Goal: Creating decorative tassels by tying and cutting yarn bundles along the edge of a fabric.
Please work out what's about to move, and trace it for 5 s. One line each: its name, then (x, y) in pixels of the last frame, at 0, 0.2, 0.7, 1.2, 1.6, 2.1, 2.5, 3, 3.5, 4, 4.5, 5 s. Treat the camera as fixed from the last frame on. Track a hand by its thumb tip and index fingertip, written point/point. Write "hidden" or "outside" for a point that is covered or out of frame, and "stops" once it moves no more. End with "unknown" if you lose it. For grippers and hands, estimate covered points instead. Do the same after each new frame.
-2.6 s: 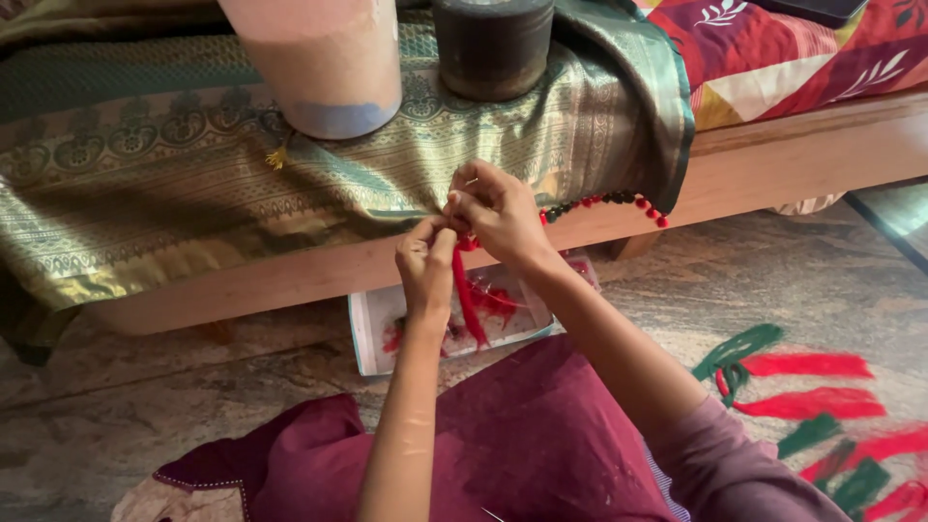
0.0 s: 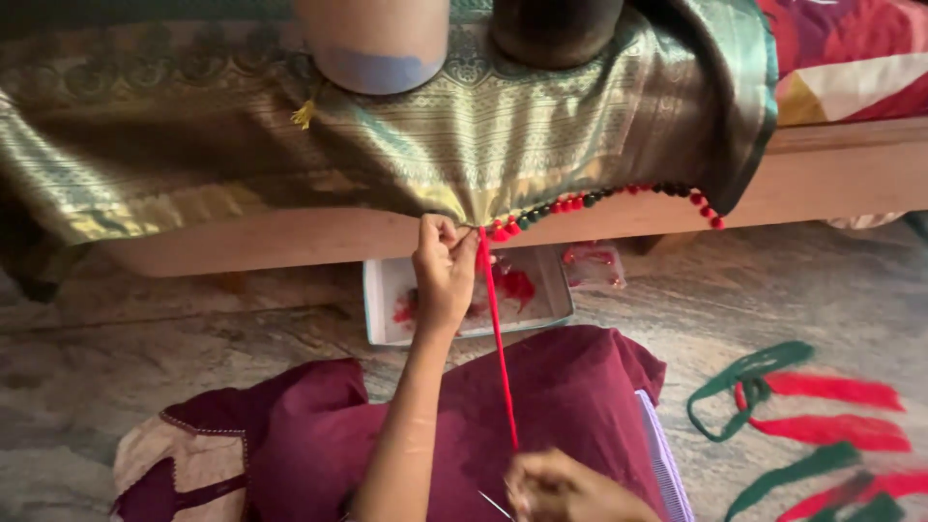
red yarn bundle: (499, 341) (483, 319) (483, 288) (474, 283) (492, 275) (466, 278) (476, 280) (470, 293) (479, 287) (487, 289) (485, 293) (483, 306)
purple plastic comb: (663, 457) (663, 457) (663, 457) (663, 457) (663, 457) (643, 413) (611, 286) (572, 269) (583, 319) (604, 294) (591, 432) (546, 445)
left hand: (476, 232)/(458, 235) (471, 228)/(456, 233) (471, 223)/(455, 238) (469, 224)/(477, 221) (477, 217)/(487, 219) (460, 218)/(468, 220) (466, 220)/(474, 225) (465, 222)/(474, 229) (471, 224)/(480, 227) (482, 229)/(494, 233) (487, 241)/(496, 242) (486, 262)/(486, 253)
right hand: (515, 502)/(526, 508) (484, 439)/(486, 442) (493, 214)/(480, 228) (485, 229)/(475, 233) (496, 250)/(487, 239) (649, 435)/(658, 431) (601, 287)/(590, 270) (539, 277)/(519, 260) (560, 297)/(549, 266) (565, 272)/(544, 266) (595, 400)/(572, 399) (487, 232)/(475, 245)

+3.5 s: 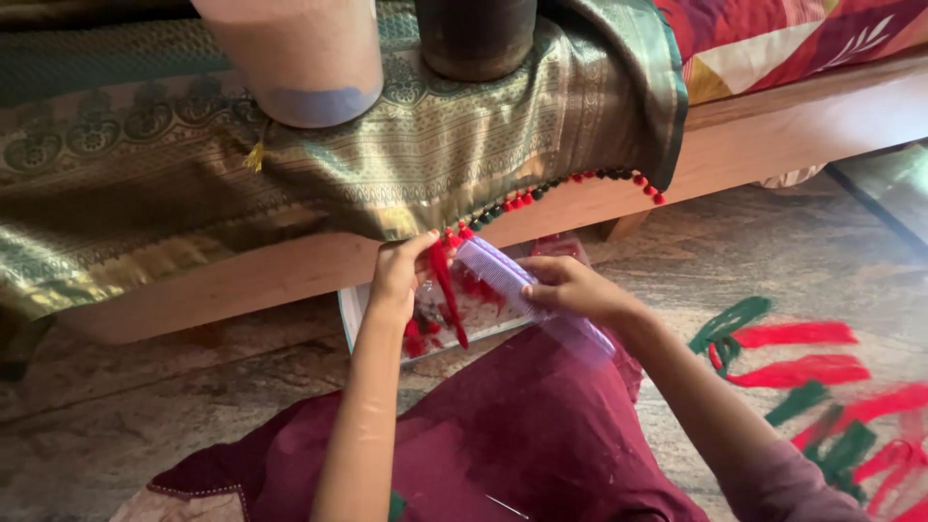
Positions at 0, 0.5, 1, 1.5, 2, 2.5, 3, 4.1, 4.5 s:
purple plastic comb: (534, 300) (549, 276) (572, 412) (526, 427) stops
left hand: (431, 235)/(440, 237) (442, 238)/(453, 240) (448, 248)/(457, 249) (449, 268)/(448, 259) (439, 246)/(447, 252) (442, 244)/(449, 252) (446, 229)/(453, 255) (429, 244)/(436, 248) (446, 244)/(450, 250)
right hand: (523, 290)/(510, 263) (522, 266)/(505, 264) (575, 384)/(555, 387) (446, 241)/(438, 254) (459, 262)/(447, 276) (460, 262)/(449, 275) (462, 252)/(451, 265) stops

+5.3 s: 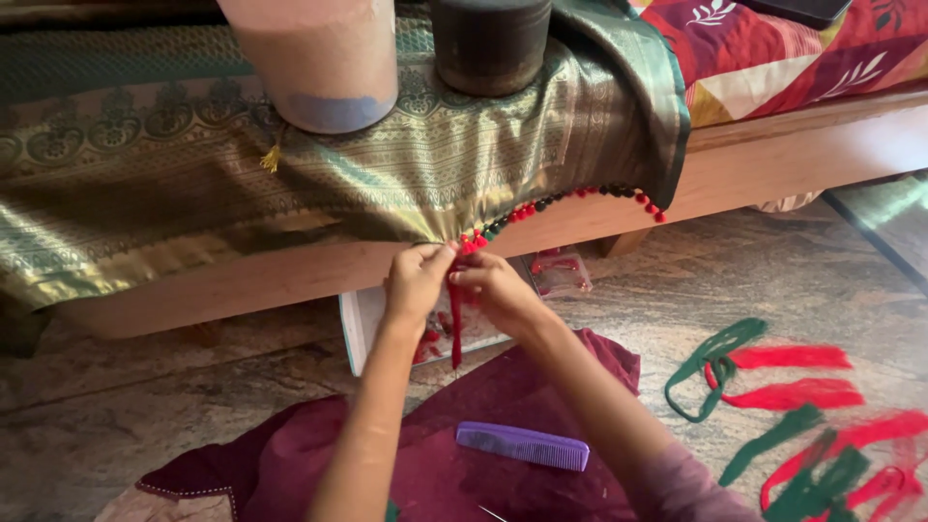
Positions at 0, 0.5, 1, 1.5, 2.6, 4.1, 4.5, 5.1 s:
red yarn bundle: (457, 309) (456, 299) (449, 302) (454, 307) (449, 335) (452, 302) (450, 305) (448, 309)
left hand: (452, 246)/(458, 251) (441, 256)/(448, 248) (447, 250)/(458, 255) (456, 254)/(456, 256) (456, 257)/(429, 245) (449, 247)/(444, 251) (444, 249)/(438, 250) (441, 253)/(435, 256)
right hand: (455, 271)/(445, 260) (452, 251)/(438, 258) (451, 280)/(443, 267) (458, 164)/(457, 158) (303, 171)/(299, 175) unknown

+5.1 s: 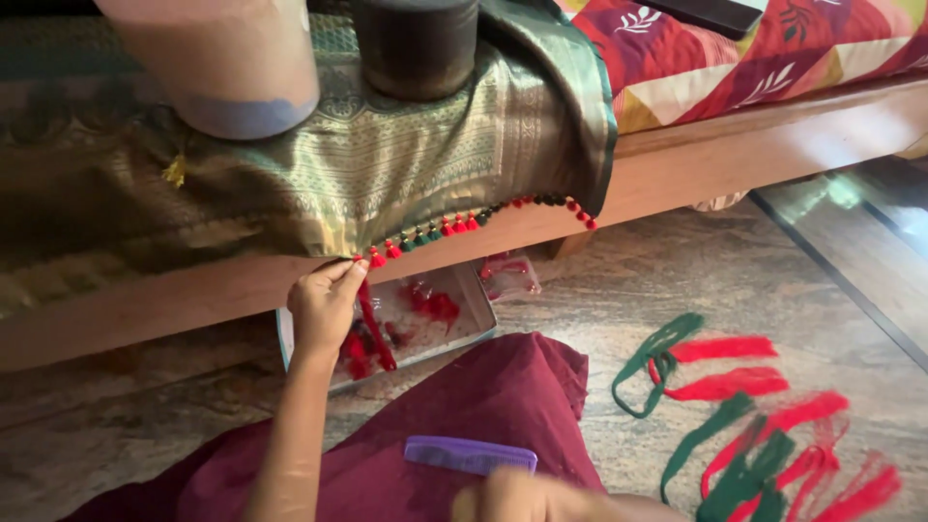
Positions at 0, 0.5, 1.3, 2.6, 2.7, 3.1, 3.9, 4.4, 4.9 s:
red yarn bundle: (373, 319) (371, 317) (376, 314) (382, 280) (380, 280) (375, 282) (379, 296) (382, 305) (390, 322)
thin gold thread: hidden (592, 470) hidden hidden hidden (376, 271) stops
left hand: (363, 261)/(358, 265) (364, 262)/(361, 265) (369, 260)/(374, 260) (377, 271)/(376, 270) (375, 273)/(372, 271) (371, 275)/(373, 272) (372, 271)/(369, 267) (374, 271)/(384, 267) (378, 277)/(380, 267)
right hand: (556, 520)/outside (586, 431)/(566, 431) (426, 313)/(432, 316) (346, 254)/(355, 257) (342, 249)/(342, 247) (394, 275)/(380, 265) (344, 254)/(343, 252) (389, 275)/(380, 263) (393, 263)/(393, 257)

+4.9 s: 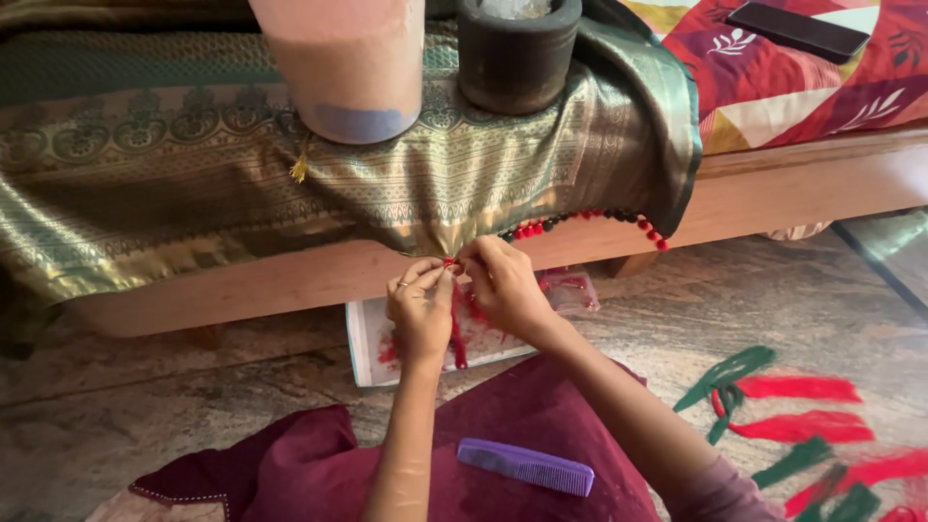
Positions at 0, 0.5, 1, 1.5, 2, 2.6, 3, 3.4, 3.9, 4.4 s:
red yarn bundle: (455, 319) (454, 285) (459, 318) (449, 304) (455, 332) (450, 271) (459, 326) (458, 313) (458, 295) (461, 319)
right hand: (467, 263)/(468, 258) (466, 274)/(454, 261) (480, 269)/(479, 267) (465, 274)/(462, 258) (478, 258)/(468, 250) (467, 257)/(464, 256) (474, 278)/(467, 267) (442, 266)/(432, 259) (475, 279)/(467, 271) (473, 262)/(465, 265)

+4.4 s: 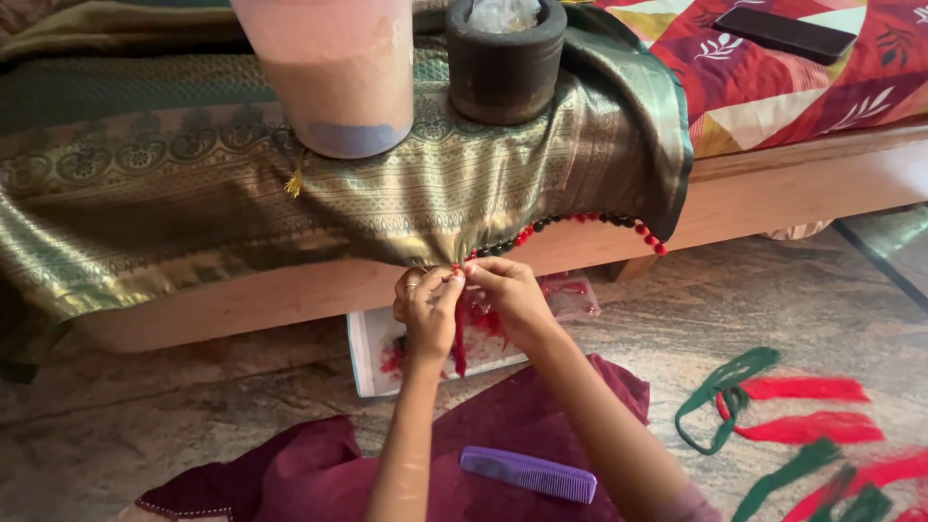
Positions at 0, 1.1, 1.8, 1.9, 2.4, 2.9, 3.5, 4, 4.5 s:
thin gold thread: (460, 271) (463, 268) (453, 261) (454, 266) (460, 264) (456, 252) (456, 255) (448, 246) (456, 247)
left hand: (457, 274)/(456, 272) (454, 271)/(454, 264) (447, 264)/(448, 264) (444, 264)/(448, 263) (453, 256)/(457, 256) (450, 252)/(447, 249) (443, 251)/(440, 253) (430, 242)/(436, 251) (448, 233)/(448, 262)
right hand: (470, 265)/(462, 269) (468, 267)/(469, 264) (463, 269)/(461, 262) (468, 267)/(466, 266) (470, 266)/(471, 267) (468, 254)/(471, 240) (468, 260)/(465, 255) (479, 242)/(480, 243) (466, 249)/(471, 245)

